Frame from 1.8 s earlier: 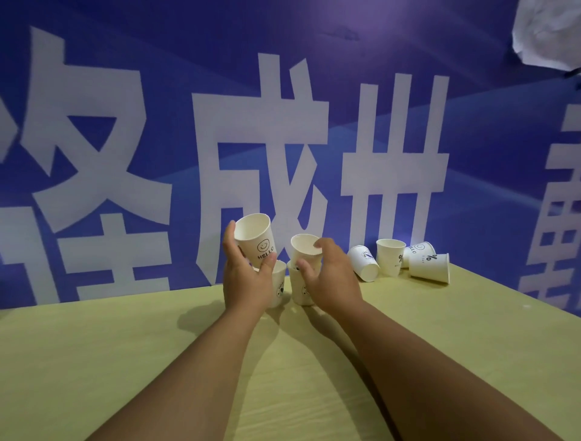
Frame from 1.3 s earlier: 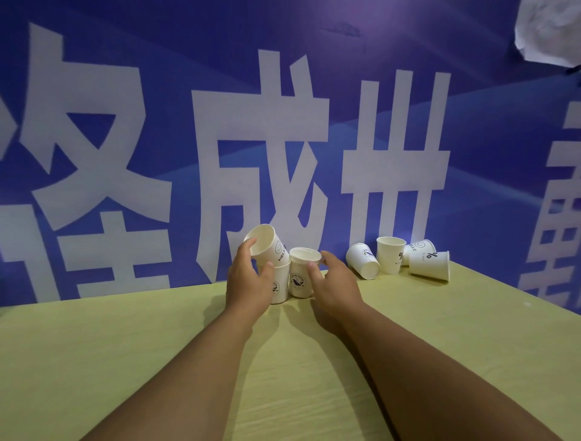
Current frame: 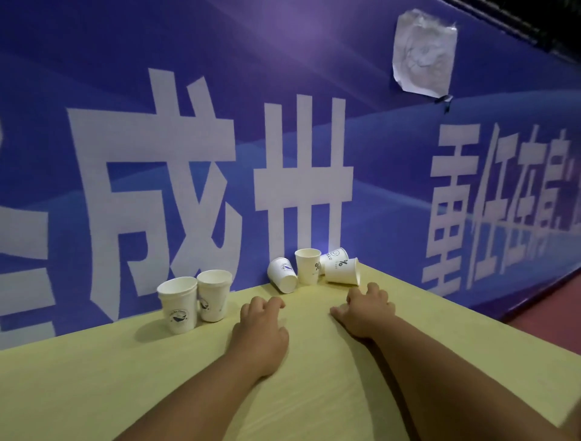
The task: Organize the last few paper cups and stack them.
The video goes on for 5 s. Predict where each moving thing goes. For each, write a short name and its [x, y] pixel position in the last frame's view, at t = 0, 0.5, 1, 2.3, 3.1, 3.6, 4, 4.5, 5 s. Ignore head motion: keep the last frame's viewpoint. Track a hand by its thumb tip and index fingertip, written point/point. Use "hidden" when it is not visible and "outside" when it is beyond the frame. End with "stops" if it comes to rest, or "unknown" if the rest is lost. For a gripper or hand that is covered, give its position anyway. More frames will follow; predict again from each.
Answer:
short stack of paper cups: [180, 306] [180, 306] [180, 306] [172, 292] [154, 305] [110, 356] stops
short stack of paper cups: [214, 296] [214, 296] [214, 296] [208, 292] [190, 289] [183, 331] stops
paper cup with blue logo: [282, 275] [282, 275] [281, 292] [181, 274] hidden hidden hidden hidden hidden
paper cup with percent sign: [342, 271] [342, 271] [328, 277] [211, 272] hidden hidden hidden hidden hidden
left hand: [280, 324]/[281, 302] [306, 296]/[301, 272] [283, 302]/[271, 293] [195, 304]/[170, 268] [167, 321]/[146, 296] [124, 373]/[100, 339] [147, 343]/[133, 359] [295, 322]/[293, 288] [309, 292]/[318, 260]
right hand: [331, 306]/[347, 298] [323, 302]/[344, 275] [337, 279]/[336, 277] [201, 299]/[214, 273] [197, 298]/[203, 284] [184, 330]/[196, 305] [253, 306]/[256, 314] [321, 305]/[327, 291] [317, 284]/[332, 267]

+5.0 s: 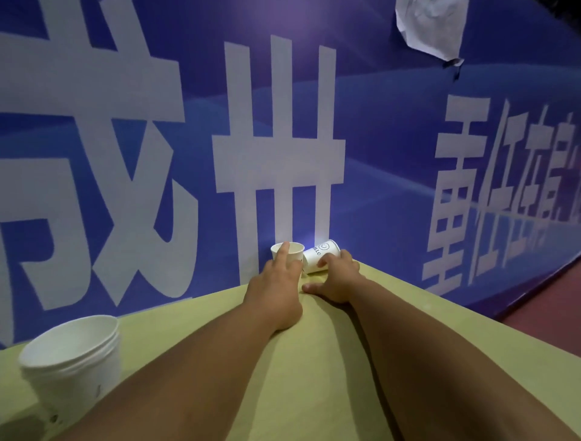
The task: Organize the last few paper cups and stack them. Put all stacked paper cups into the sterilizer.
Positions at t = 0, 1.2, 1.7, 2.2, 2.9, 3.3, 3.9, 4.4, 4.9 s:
short stack of paper cups: [74, 373] [74, 373] [74, 373] [77, 377] outside hidden hidden hidden hidden
paper cup with percent sign: [289, 256] outside outside outside hidden hidden hidden hidden hidden
white HELLO paper cup: [321, 256] [50, 229] [15, 332] [38, 340] hidden hidden hidden hidden hidden
left hand: [289, 298]/[302, 256] outside outside outside unknown
right hand: [300, 287]/[320, 264] [102, 213]/[105, 194] [44, 339]/[53, 309] outside/[83, 301] unknown

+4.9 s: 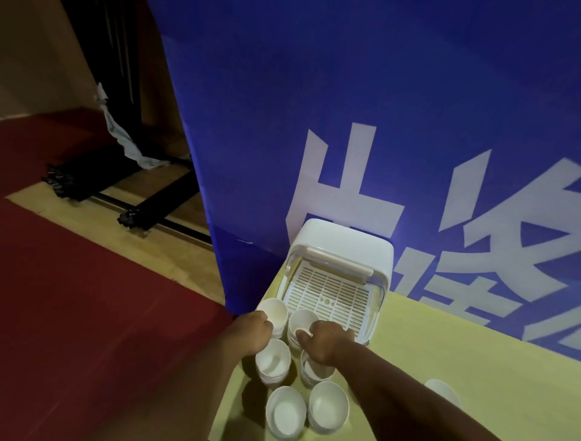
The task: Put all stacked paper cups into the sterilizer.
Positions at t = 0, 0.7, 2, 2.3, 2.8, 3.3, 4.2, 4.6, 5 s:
tall stack of paper cups: [272, 317] [269, 311] [306, 283] [312, 271] [314, 265] stops
tall stack of paper cups: [302, 326] [303, 326] [335, 288] [338, 277] [336, 275] stops
tall stack of paper cups: [273, 362] [273, 362] [273, 362] [273, 362] [273, 362] [273, 362] [282, 337] [295, 290] [302, 292]
tall stack of paper cups: [316, 368] [316, 368] [316, 368] [316, 368] [316, 368] [316, 368] [324, 346] [336, 307] [337, 298]
left hand: [260, 323]/[261, 320] [264, 328]/[266, 321] [310, 304]/[304, 283] [315, 288]/[305, 265] [316, 284]/[315, 255] [287, 305]/[285, 306] [260, 325]/[268, 322] [282, 291]/[283, 283] [290, 293]/[292, 285]
right hand: [297, 329]/[312, 331] [297, 317]/[310, 329] [321, 302]/[342, 284] [329, 285]/[335, 278] [333, 282]/[341, 271] [342, 316]/[338, 324] [341, 347]/[336, 344] [353, 314]/[345, 310] [341, 302]/[340, 298]

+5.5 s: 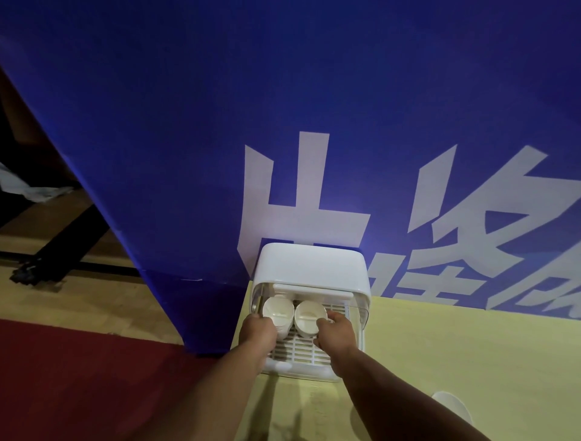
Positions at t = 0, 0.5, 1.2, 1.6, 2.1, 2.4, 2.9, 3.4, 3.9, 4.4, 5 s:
tall stack of paper cups: outside outside outside outside [293, 428] [298, 363] [304, 345] [305, 343] [332, 339] [342, 321] [345, 321]
tall stack of paper cups: outside outside outside outside [339, 403] [351, 350] [343, 317] [341, 310] [345, 299] stops
left hand: [266, 326]/[270, 317] [267, 330]/[267, 325] outside outside [273, 439]/[279, 423] [288, 384]/[287, 364] [291, 355]/[294, 338] [294, 353]/[297, 339] [323, 351]/[319, 342] [338, 340]/[342, 340] [372, 369]/[375, 375]
right hand: [321, 326]/[322, 317] [320, 329]/[321, 328] [335, 435]/[338, 430] outside [368, 413]/[358, 410] [378, 369]/[372, 369] [343, 336]/[345, 336] [341, 324]/[344, 326] [356, 334]/[355, 346] [354, 341]/[358, 346] [409, 366]/[418, 374]

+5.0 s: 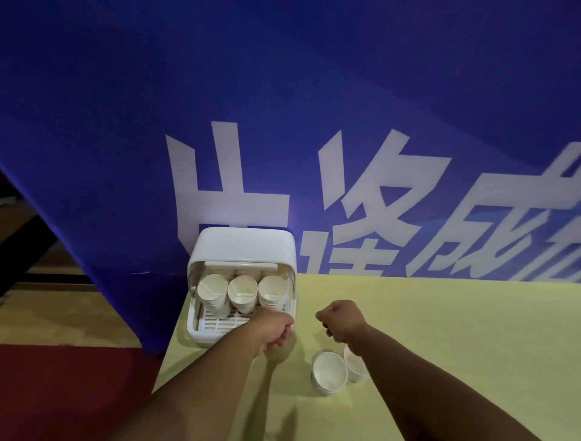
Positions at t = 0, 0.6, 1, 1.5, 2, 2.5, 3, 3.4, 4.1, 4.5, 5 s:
short stack of paper cups: [330, 373] [326, 372] [302, 356] [221, 315] [223, 316] [226, 313] [222, 316] stops
short stack of paper cups: [355, 364] [354, 360] [331, 343] [259, 316] [252, 317] [253, 315] stops
clear sterilizer lid with white handle: [241, 266] [241, 266] [241, 266] [241, 266] [241, 266] [241, 266] [241, 266] [240, 265] [238, 289] [240, 298] [242, 299]
left hand: [290, 324]/[290, 328] [319, 380]/[315, 381] [288, 358]/[290, 358] [207, 326]/[217, 319] [210, 320]/[211, 309] [227, 320]/[216, 300] [212, 320]/[207, 311] [204, 287]/[200, 249] [200, 324]/[197, 308] [200, 327]/[190, 328] [211, 327]/[214, 329]
right hand: [320, 319]/[326, 323] [365, 360]/[362, 363] [343, 344]/[342, 346] [272, 331]/[263, 320] [261, 316]/[259, 311] [245, 318]/[263, 302] [252, 319]/[264, 305] [263, 281]/[273, 258] [264, 318]/[269, 305] [264, 326]/[273, 328] [260, 332]/[265, 332]

